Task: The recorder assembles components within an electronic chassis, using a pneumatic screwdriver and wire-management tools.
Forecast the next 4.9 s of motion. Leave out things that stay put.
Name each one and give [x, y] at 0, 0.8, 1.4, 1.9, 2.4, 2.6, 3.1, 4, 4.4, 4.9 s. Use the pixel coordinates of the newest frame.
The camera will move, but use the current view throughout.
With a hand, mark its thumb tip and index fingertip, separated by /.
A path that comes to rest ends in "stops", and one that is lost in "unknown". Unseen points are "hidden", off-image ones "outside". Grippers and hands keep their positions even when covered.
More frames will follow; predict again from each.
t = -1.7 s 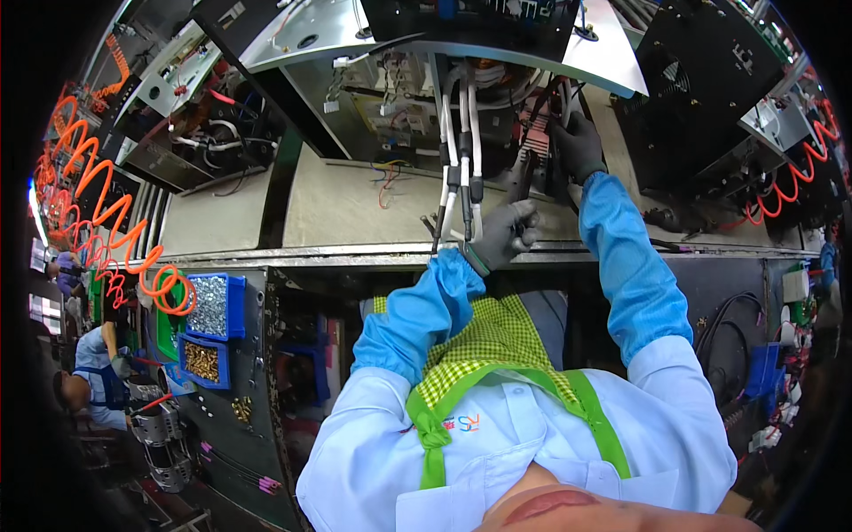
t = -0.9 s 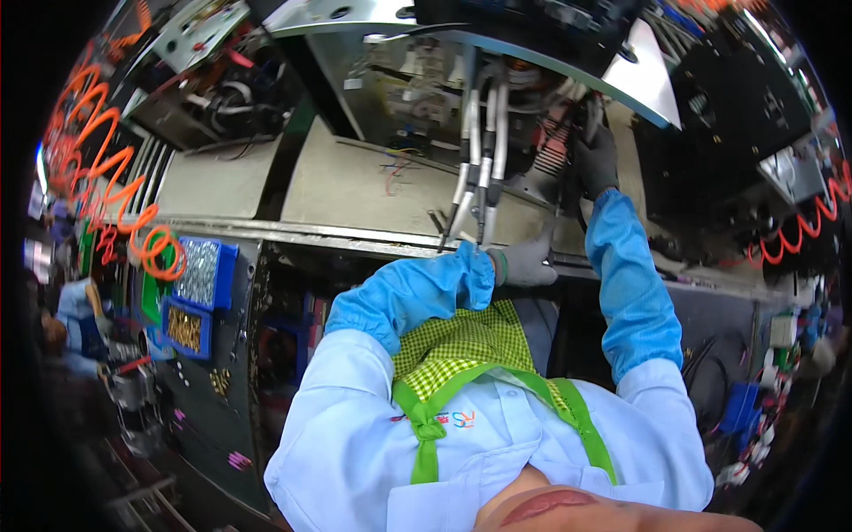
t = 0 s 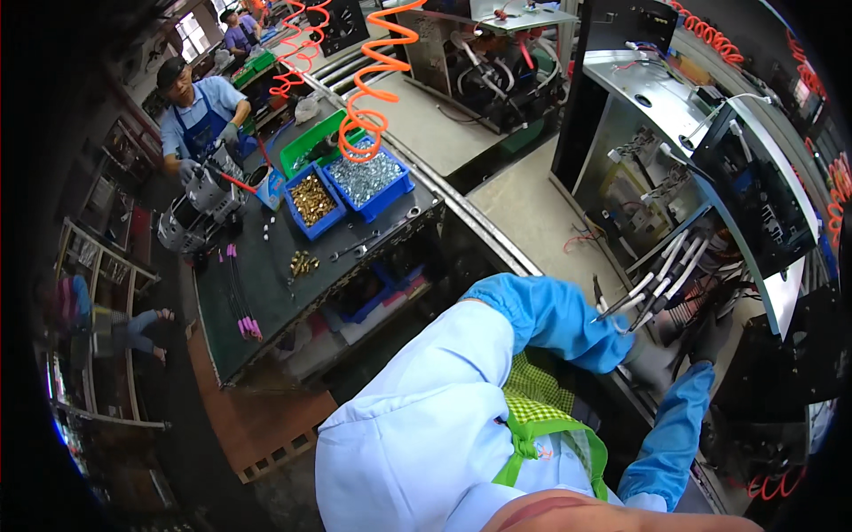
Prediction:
left hand: [661, 384]/[683, 347] [691, 370]/[681, 374] [629, 396]/[661, 369] [653, 392]/[665, 355] [672, 374]/[666, 380] [627, 384]/[633, 373] [629, 413]/[621, 411] [565, 468]/[561, 459] [554, 468]/[553, 458] [581, 465]/[579, 451]
right hand: [716, 305]/[718, 300] [711, 301]/[713, 297] [709, 298]/[713, 292] [710, 302]/[718, 295] [705, 299]/[720, 293] [698, 295]/[729, 295] [691, 282]/[703, 275] [692, 273]/[713, 266] [695, 267]/[709, 264] [699, 265]/[709, 262]

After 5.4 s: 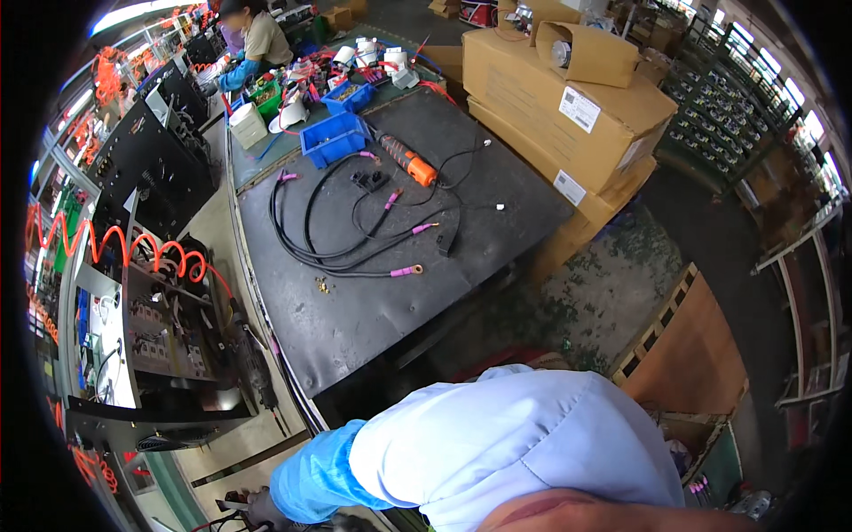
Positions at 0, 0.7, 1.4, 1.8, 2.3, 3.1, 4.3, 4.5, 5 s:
left hand: [355, 482]/[366, 496] [325, 516]/[338, 521] [318, 511]/[325, 502] [326, 496]/[334, 486] [327, 474]/[337, 464] [325, 491]/[334, 479] outside outside outside
right hand: [281, 531]/[264, 526] [289, 527]/[276, 522] [286, 528]/[275, 521] [282, 522]/[273, 514] [274, 526]/[268, 522] [241, 450]/[234, 445] [253, 493]/[243, 486] [256, 493]/[244, 485] [256, 501]/[243, 489]

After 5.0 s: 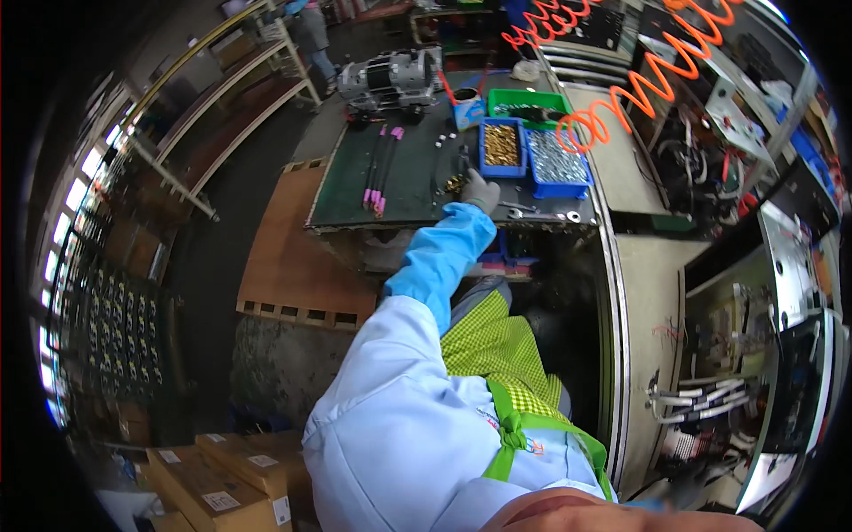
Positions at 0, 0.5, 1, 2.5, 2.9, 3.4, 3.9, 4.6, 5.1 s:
large silver combination wrench: [467, 168] [503, 205] [518, 211] [495, 211] stops
long black chassis cable: hidden hidden hidden hidden hidden hidden hidden [637, 503] [639, 483]
left hand: [490, 185]/[468, 168] [486, 200]/[489, 168] [500, 219]/[505, 208] [477, 213]/[479, 195] [474, 220]/[476, 199] [471, 218]/[472, 201] [477, 228]/[472, 201] [554, 285]/[564, 269] [616, 455]/[629, 448]
right hand: [706, 462]/[710, 467] [727, 397]/[731, 391] [528, 213]/[529, 210] [537, 200]/[540, 195] [533, 201]/[537, 199] [529, 204]/[532, 201] [534, 204]/[535, 200] [636, 451]/[644, 448] [626, 490]/[636, 490]

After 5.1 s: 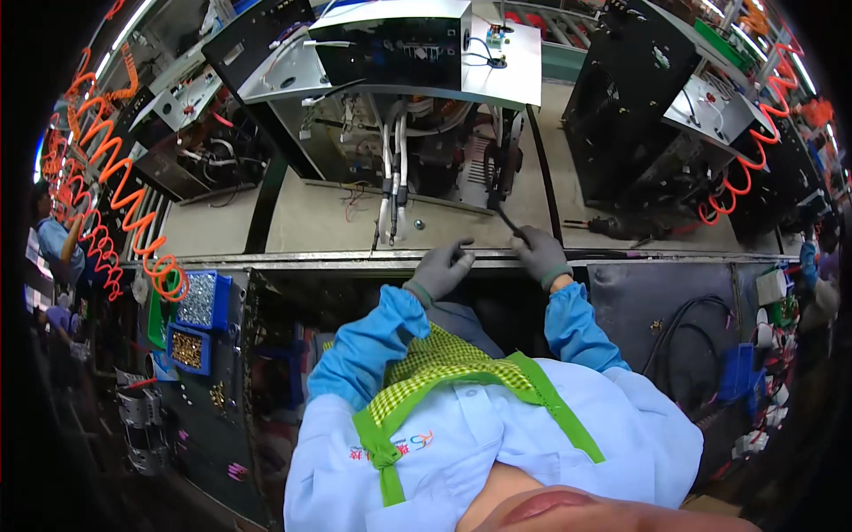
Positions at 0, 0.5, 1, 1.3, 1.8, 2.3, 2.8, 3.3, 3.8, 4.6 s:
long black chassis cable: [513, 226] [550, 175] [547, 234] [491, 244] [495, 244] [508, 232] [512, 234] [497, 231] [476, 227] [476, 227]
short black cable with pink ends: hidden hidden hidden hidden hidden hidden hidden hidden [186, 439] [140, 393]
left hand: [472, 260]/[469, 244] [545, 247]/[543, 213] [469, 298]/[468, 281] [399, 303]/[393, 288] [364, 281]/[359, 264] [416, 182]/[392, 156] [405, 182]/[417, 184] [398, 239]/[385, 209] [196, 426]/[186, 437] [155, 404]/[157, 389]
right hand: [517, 241]/[523, 227] [569, 134]/[551, 121] [558, 202]/[555, 187] [542, 214]/[535, 201] [481, 220]/[471, 212] [517, 213]/[516, 204] [508, 199]/[504, 198] [539, 191]/[547, 175] [504, 150]/[506, 130] [412, 185]/[401, 162]

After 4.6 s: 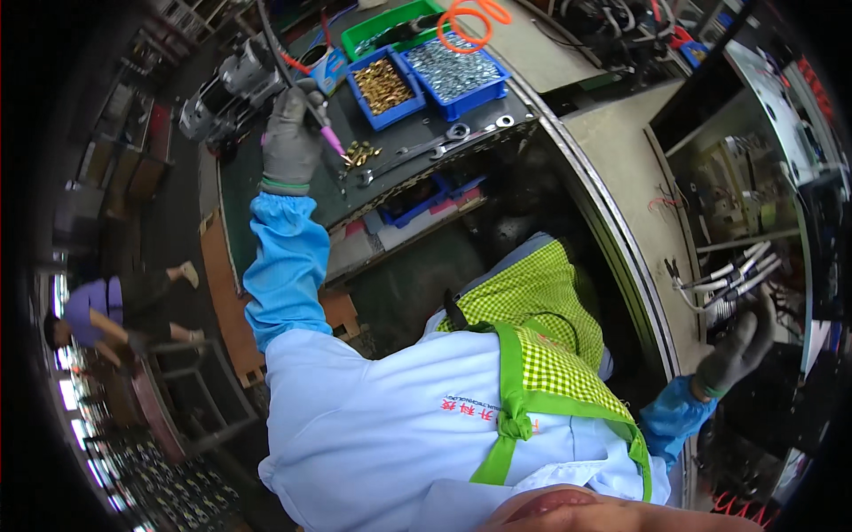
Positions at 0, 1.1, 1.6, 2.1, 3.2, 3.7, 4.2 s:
short black cable with pink ends: [284, 69] [710, 462] [723, 419] [754, 391] [766, 352] [773, 323] [767, 323]
left hand: [289, 99]/[310, 86] [670, 366]/[685, 350] [688, 312]/[695, 302] [714, 327]/[717, 317] [718, 327]/[716, 324] [708, 334]/[710, 327] [715, 339]/[715, 335]
right hand: [750, 317]/[762, 294] [737, 428]/[741, 411] [732, 360]/[736, 349] [744, 344]/[742, 340] [744, 325]/[741, 324] [743, 326]/[749, 328] [734, 323]/[744, 314]

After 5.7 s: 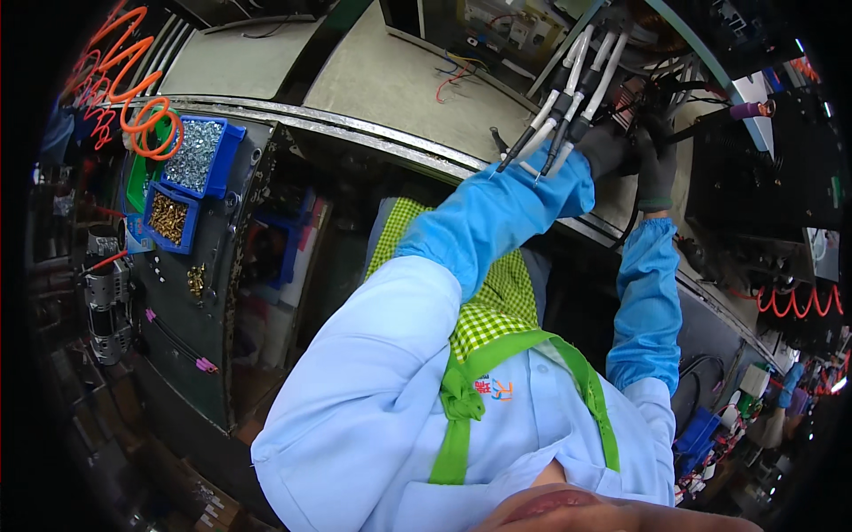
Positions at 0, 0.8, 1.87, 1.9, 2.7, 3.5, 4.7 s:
short black cable with pink ends: [695, 128] [693, 122] [681, 127] [683, 126] [667, 92] [681, 112] [689, 117]
pneumatic angle screwdriver with orange coiled hose: [150, 166] [150, 166] [107, 167] [101, 168] [498, 246] [552, 197] [556, 202]
left hand: [631, 149]/[628, 140] [221, 184]/[243, 171] [105, 163]/[116, 153] [98, 165]/[111, 151] [535, 234]/[543, 236] [569, 200]/[571, 180] [575, 210]/[572, 182]

